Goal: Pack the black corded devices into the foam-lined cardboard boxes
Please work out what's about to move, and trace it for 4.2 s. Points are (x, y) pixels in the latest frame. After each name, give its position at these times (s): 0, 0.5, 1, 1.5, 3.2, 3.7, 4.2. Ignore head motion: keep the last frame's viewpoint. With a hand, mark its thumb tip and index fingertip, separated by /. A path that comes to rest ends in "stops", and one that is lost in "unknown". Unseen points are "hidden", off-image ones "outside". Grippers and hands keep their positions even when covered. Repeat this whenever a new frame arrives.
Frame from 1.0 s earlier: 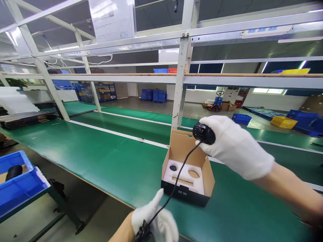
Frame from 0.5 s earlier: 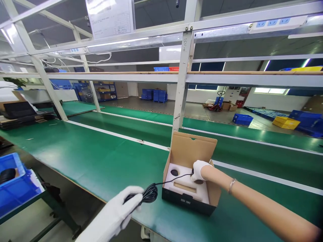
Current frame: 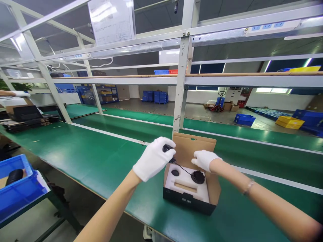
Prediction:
black corded device: (198, 177) (200, 178) (190, 159) (190, 166) (198, 175) (199, 175) (206, 169)
foam-lined black cardboard box: (190, 182) (190, 182) (190, 182) (190, 182) (190, 182) (190, 182) (202, 172)
left hand: (172, 149)/(175, 147) (197, 147)/(204, 140) (189, 164)/(189, 153) (182, 166)/(181, 161) (191, 176)/(191, 172) (192, 181)/(198, 177) (198, 186)/(204, 186)

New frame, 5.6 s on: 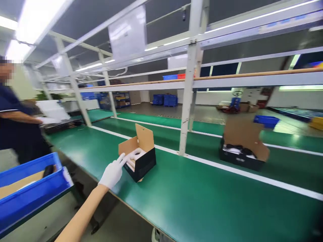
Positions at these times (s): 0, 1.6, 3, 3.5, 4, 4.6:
foam-lined black cardboard box: (138, 157) (192, 178) stops
left hand: (119, 164)/(124, 157) outside (255, 225)/outside (259, 234)/outside (259, 233)/outside (257, 232)/outside

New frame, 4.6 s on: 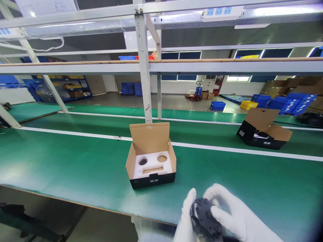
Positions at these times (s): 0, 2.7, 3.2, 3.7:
black corded device: (205, 218) (166, 211) (158, 141) (153, 157)
right hand: (208, 207)/(207, 205) (163, 219)/(153, 204) (163, 146)/(161, 139) (152, 157)/(157, 156)

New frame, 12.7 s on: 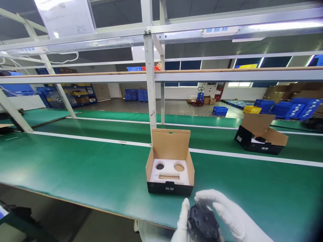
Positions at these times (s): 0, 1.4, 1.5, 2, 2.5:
black corded device: (203, 222) (199, 209) (198, 209) (195, 208) (194, 206)
left hand: (187, 196)/(205, 207) (186, 195)/(205, 200) (185, 195)/(202, 196) (185, 195)/(197, 197) (181, 192)/(200, 202)
right hand: (210, 204)/(198, 200) (210, 207)/(204, 190) (210, 211)/(205, 192) (204, 229)/(196, 215) (208, 223)/(203, 198)

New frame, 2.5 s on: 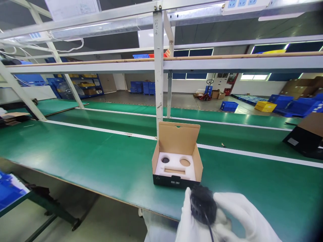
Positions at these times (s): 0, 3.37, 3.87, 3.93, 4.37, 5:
black corded device: (203, 204) (186, 213) (185, 150) (184, 153) (180, 160) (182, 160)
right hand: (219, 223)/(214, 197) (188, 210)/(175, 193) (186, 154)/(187, 149) (184, 157)/(186, 153) (181, 150)/(184, 149) (175, 137)/(175, 138)

